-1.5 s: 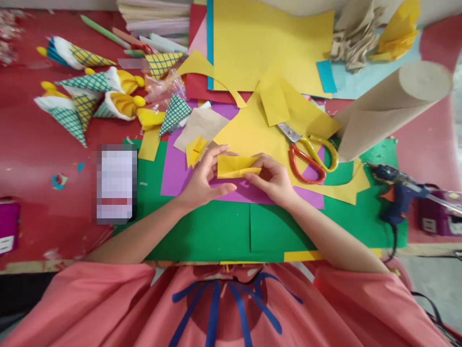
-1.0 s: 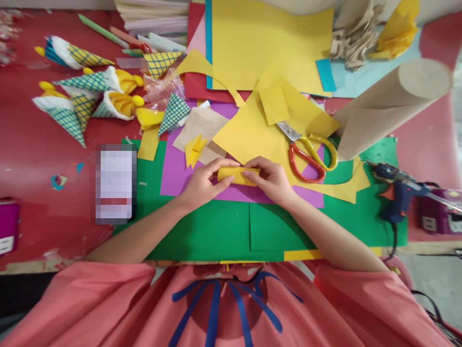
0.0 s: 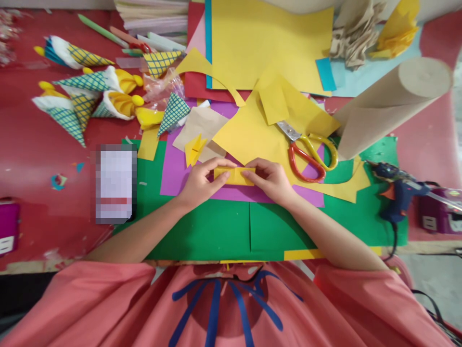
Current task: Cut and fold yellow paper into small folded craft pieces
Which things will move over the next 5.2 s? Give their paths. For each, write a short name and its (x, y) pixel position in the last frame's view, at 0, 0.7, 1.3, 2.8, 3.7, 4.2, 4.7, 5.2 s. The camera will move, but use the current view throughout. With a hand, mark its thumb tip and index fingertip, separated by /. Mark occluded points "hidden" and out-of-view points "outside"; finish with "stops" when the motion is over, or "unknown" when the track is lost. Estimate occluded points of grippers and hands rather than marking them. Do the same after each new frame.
left hand: (231, 173)/(235, 166) (230, 172)/(232, 167) (231, 172)/(231, 163) (230, 170)/(231, 166) (235, 180)/(234, 160) (229, 171)/(230, 151) (234, 179)/(235, 158) (233, 178)/(233, 158)
right hand: (241, 173)/(242, 174) (241, 173)/(244, 174) (244, 168)/(247, 178) (244, 168)/(248, 178) (242, 175)/(241, 179) (241, 180)/(242, 184) (240, 179)/(241, 183) (240, 177)/(246, 181)

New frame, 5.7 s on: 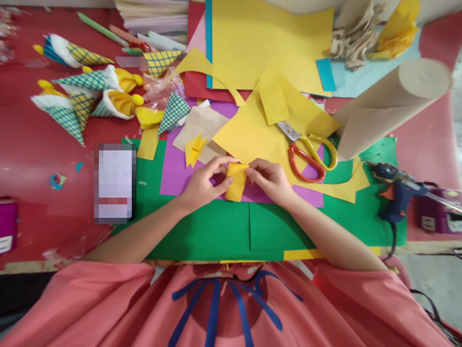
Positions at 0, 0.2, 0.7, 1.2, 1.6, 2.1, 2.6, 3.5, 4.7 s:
left hand: (234, 180)/(237, 162) (234, 180)/(238, 163) (233, 177)/(235, 159) (233, 177)/(232, 156) (234, 179)/(231, 158) (233, 174)/(235, 167) (233, 174)/(235, 164) (232, 173)/(229, 153) (228, 170)/(225, 151)
right hand: (245, 170)/(248, 178) (246, 169)/(247, 178) (243, 173)/(245, 181) (239, 179)/(247, 187) (239, 180)/(247, 189) (236, 187)/(244, 192) (238, 185)/(244, 191) (242, 173)/(249, 183) (242, 176)/(249, 186)

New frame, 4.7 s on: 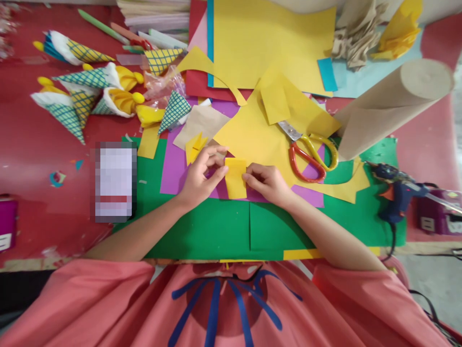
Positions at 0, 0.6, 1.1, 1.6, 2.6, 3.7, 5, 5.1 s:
small folded yellow paper: (235, 178) (235, 179) (234, 181) (239, 172) (239, 166) (242, 163) (246, 159) (246, 159)
left hand: (228, 169)/(226, 150) (227, 166)/(224, 149) (224, 163)/(223, 150) (234, 172)/(223, 180) (137, 124)/(118, 98) (239, 166)/(227, 179) (240, 171)/(226, 180) (240, 171)/(227, 179)
right hand: (242, 176)/(250, 185) (242, 177)/(248, 184) (240, 179)/(246, 186) (245, 170)/(250, 178) (246, 166)/(253, 176) (248, 164)/(253, 178) (253, 160)/(256, 173) (253, 159)/(256, 173)

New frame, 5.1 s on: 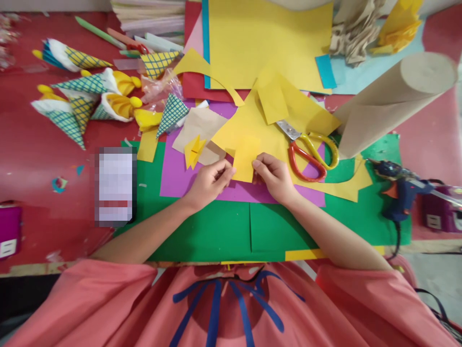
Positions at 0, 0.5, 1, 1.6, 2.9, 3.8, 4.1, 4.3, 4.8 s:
small folded yellow paper: (245, 160) (244, 159) (244, 161) (238, 167) (238, 166) (247, 175) (250, 172) (247, 180) (243, 167)
left hand: (239, 172)/(226, 181) (235, 173)/(223, 183) (232, 168)/(219, 187) (233, 166)/(223, 176) (232, 165)/(223, 177) (240, 174)/(232, 182) (243, 178)/(244, 163) (251, 200)/(253, 174) (234, 168)/(235, 184)
right hand: (251, 160)/(255, 173) (251, 160)/(254, 173) (251, 161)/(254, 174) (246, 167)/(249, 179) (247, 170)/(249, 173) (244, 176)/(240, 177) (243, 173)/(248, 177) (239, 181)/(243, 180) (252, 163)/(247, 162)

